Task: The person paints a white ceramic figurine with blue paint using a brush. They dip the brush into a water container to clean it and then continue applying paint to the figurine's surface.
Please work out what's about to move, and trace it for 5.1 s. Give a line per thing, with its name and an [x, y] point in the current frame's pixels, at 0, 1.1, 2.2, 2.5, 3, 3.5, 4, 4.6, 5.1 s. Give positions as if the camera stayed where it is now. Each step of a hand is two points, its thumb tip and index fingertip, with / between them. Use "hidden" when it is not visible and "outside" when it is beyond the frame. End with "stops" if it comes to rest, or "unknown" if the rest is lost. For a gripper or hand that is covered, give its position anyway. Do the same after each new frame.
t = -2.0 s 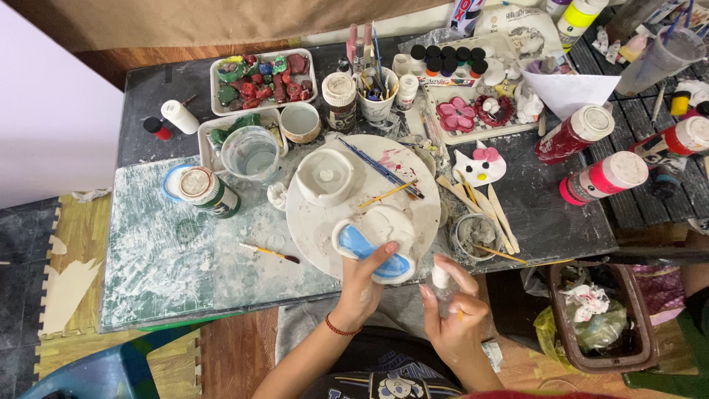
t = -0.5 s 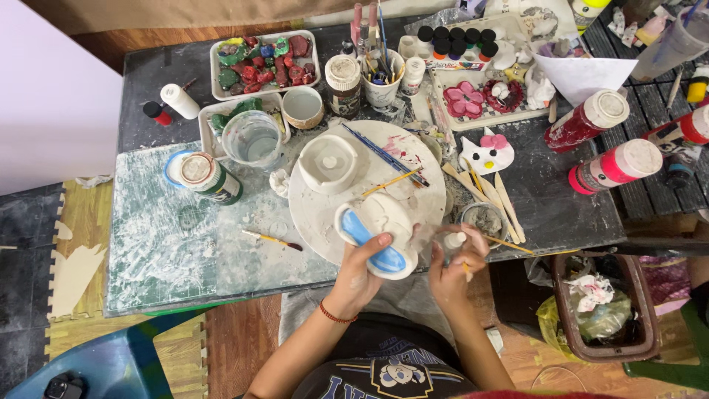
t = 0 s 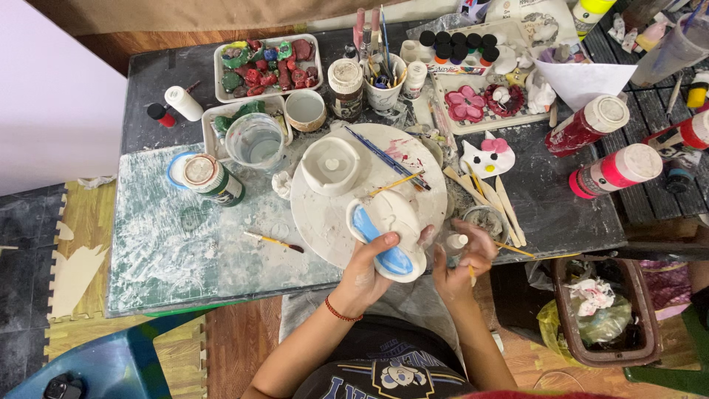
white ceramic figurine with blue paint: [387, 236] [380, 238] [377, 235] [382, 236] [378, 242] [378, 244] [372, 244] [373, 244] [371, 238]
yellow paintbrush with pale bristles: [472, 275] [444, 274] [450, 283] [445, 283] [450, 291] [437, 289] [438, 303] [434, 291] [466, 293]
left hand: [395, 238]/[402, 206] [399, 245]/[389, 213] [392, 237]/[394, 204] [387, 239]/[401, 207] [380, 249]/[393, 206] [377, 249]/[391, 208] [378, 252]/[386, 208] [380, 253]/[390, 207] [384, 245]/[389, 205]
right hand: [437, 246]/[467, 253] [448, 277]/[455, 272] [448, 279]/[454, 276] [441, 282]/[446, 270] [444, 288]/[448, 276] [443, 292]/[446, 282] [426, 295]/[432, 286] [433, 290]/[438, 280] [461, 303]/[465, 290]

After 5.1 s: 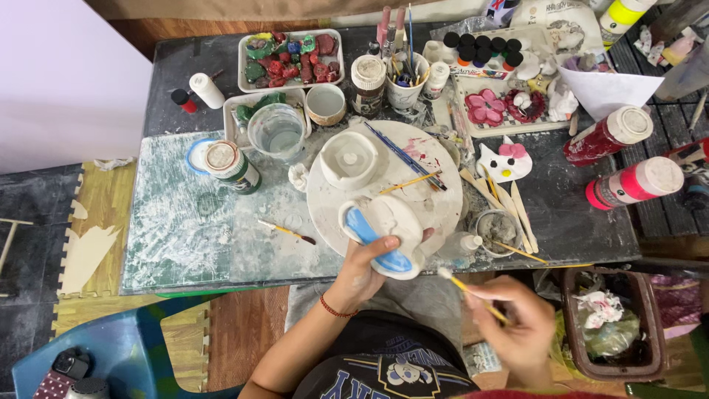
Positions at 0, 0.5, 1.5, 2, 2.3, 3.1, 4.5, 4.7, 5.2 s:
white ceramic figurine with blue paint: [382, 236] [401, 244] [408, 258] [408, 256] [409, 258] [405, 251] [399, 259] [397, 257] [403, 265]
yellow paintbrush with pale bristles: [474, 296] [488, 246] [481, 239] [475, 228] [464, 247] [469, 241] [499, 267] [530, 281] [498, 271]
left hand: [395, 243]/[401, 204] [406, 244]/[423, 227] [413, 254]/[431, 247] [412, 255]/[429, 246] [411, 257]/[432, 248] [410, 246]/[429, 243] [418, 276]/[404, 235] [419, 276]/[397, 239] [427, 277]/[409, 242]
right hand: [469, 305]/[473, 292] [495, 249]/[481, 251] [481, 231]/[471, 234] [488, 219]/[480, 222] [466, 243]/[461, 246] [478, 239]/[461, 238] [495, 268]/[484, 265] [538, 282]/[532, 273] [495, 265]/[502, 261]

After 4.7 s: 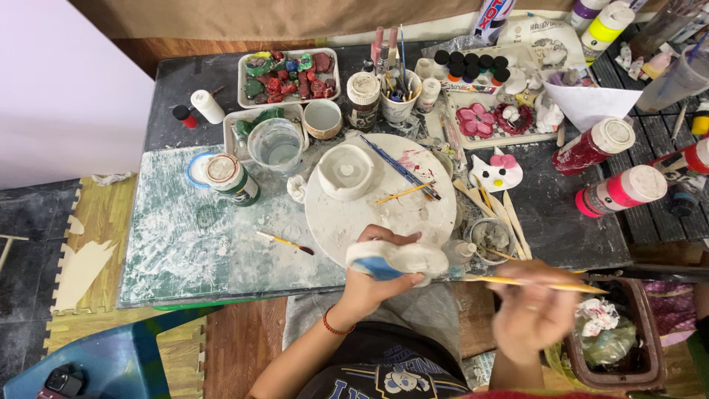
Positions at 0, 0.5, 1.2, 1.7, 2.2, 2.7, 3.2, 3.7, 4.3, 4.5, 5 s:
white ceramic figurine with blue paint: [397, 262] [403, 269] [402, 260] [409, 263] [408, 262] [405, 269] [410, 284] [410, 292] [411, 293] [413, 293] [412, 287]
yellow paintbrush with pale bristles: [526, 284] [495, 273] [500, 260] [480, 257] [488, 256] [490, 264] [488, 266] [492, 274] [497, 278] [488, 278] [499, 283]
left hand: [418, 280]/[396, 243] [426, 281]/[408, 246] [425, 278]/[407, 244] [431, 288]/[415, 249] [429, 285]/[414, 251] [427, 283]/[414, 251] [425, 289]/[416, 270] [420, 297]/[420, 280] [422, 302]/[421, 282] [419, 296]/[424, 283] [416, 287]/[424, 287]
right hand: [534, 284]/[528, 275] [492, 268]/[500, 264] [502, 258]/[506, 254] [475, 257]/[480, 252] [483, 261]/[489, 257] [495, 262]/[500, 258] [483, 267]/[491, 267] [496, 274]/[496, 269] [495, 277]/[500, 275] [487, 279]/[491, 277] [499, 282]/[503, 279]

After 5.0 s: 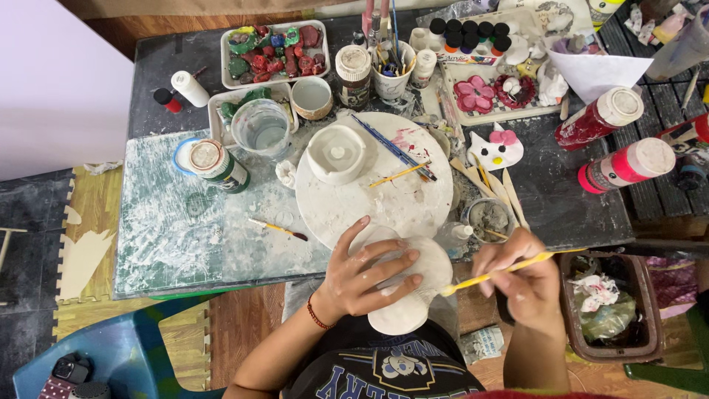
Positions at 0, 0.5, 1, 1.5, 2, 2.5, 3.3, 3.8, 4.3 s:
white ceramic figurine with blue paint: [405, 279] [398, 277] [383, 274] [390, 243] [399, 239] [390, 246] [390, 223] stops
small clear spray bottle: [455, 234] [455, 234] [455, 234] [455, 234] [455, 234] [455, 234] [455, 234] [457, 248] [456, 270]
yellow paintbrush with pale bristles: [496, 273] [476, 269] [490, 257] [479, 239] [458, 261] [439, 239] [492, 265] [485, 254] hidden
left hand: [410, 279]/[418, 279] [404, 286]/[406, 286] [396, 277]/[389, 251] [382, 244]/[386, 206] [356, 226]/[394, 217] [370, 251]/[369, 224] [398, 267]/[343, 193] [388, 263]/[358, 187] [386, 257]/[373, 184]
right hand: [497, 272]/[501, 268] [475, 270]/[480, 268] [496, 249]/[498, 254] [483, 256]/[483, 235] [432, 263]/[436, 245] [429, 248]/[429, 237] [481, 260]/[486, 249] [461, 246]/[499, 220] [480, 240]/[453, 216]

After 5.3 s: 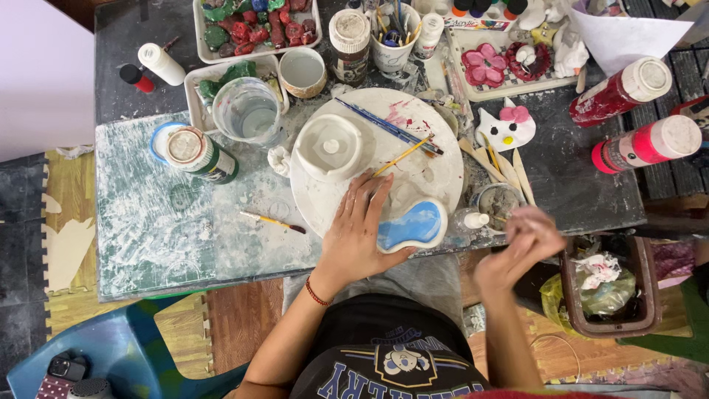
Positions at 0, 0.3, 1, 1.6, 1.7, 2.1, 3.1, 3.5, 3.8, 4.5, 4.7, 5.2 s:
small clear spray bottle: [469, 223] [469, 223] [476, 231] [441, 253] [443, 250] [450, 234] [442, 239] [463, 240] [461, 239] [480, 254] [496, 250] [474, 225]
yellow paintbrush with pale bristles: hidden [444, 172] [439, 188] stops
left hand: [415, 250]/[389, 175] [414, 250]/[391, 177] [418, 249]/[390, 175] [416, 251]/[385, 178] [416, 251]/[385, 177] [417, 251]/[382, 178] [416, 251]/[382, 176] [417, 252]/[380, 175] [418, 250]/[380, 175] [423, 256]/[406, 173] [419, 255]/[400, 175] [409, 254]/[377, 176]
right hand: [533, 231]/[537, 216] [466, 180]/[458, 167] [460, 239]/[484, 212] [424, 255]/[428, 225] [423, 251]/[430, 220] [437, 236]/[445, 208] [432, 239]/[433, 215] [449, 234]/[458, 212] [447, 232]/[457, 214] [463, 251]/[492, 225] [485, 239]/[527, 234] [482, 224]/[521, 213]

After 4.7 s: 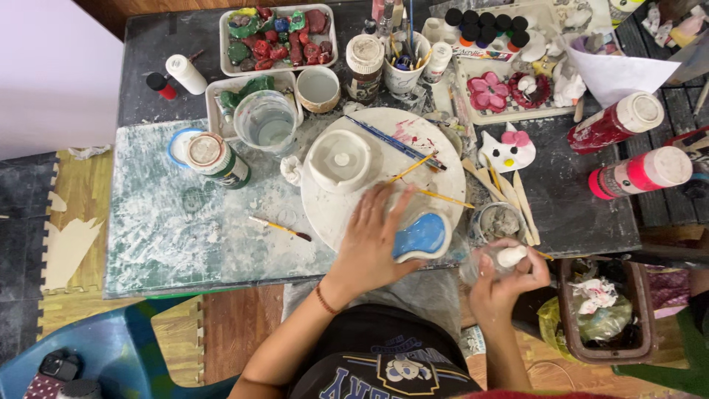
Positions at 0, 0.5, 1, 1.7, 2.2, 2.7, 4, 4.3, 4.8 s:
white ceramic figurine with blue paint: [417, 226] [407, 226] [409, 229] [407, 229] [404, 239] [388, 244] stops
small clear spray bottle: [493, 263] [473, 239] stops
light blue paintbrush: [400, 145] [400, 145] [397, 143] [422, 133] [399, 66] [314, 71] [322, 105] stops
dark blue paintbrush: [382, 137] [382, 137] [382, 137] [382, 137] [382, 137] [382, 137] [382, 140] [386, 149] [340, 58]
left hand: [421, 264]/[406, 185] [411, 261]/[384, 185] [414, 265]/[386, 190] [414, 264]/[385, 189] [413, 277]/[387, 200] [293, 214]/[279, 194] [285, 207]/[274, 191] [267, 206]/[260, 194] [280, 203]/[274, 190]
right hand: [483, 251]/[523, 247] [481, 236]/[518, 226] [405, 154]/[413, 144] [421, 138]/[428, 127] [390, 75]/[393, 71] [316, 73]/[321, 66] [381, 142]/[391, 128] [380, 153]/[391, 138] [342, 62]/[351, 50]

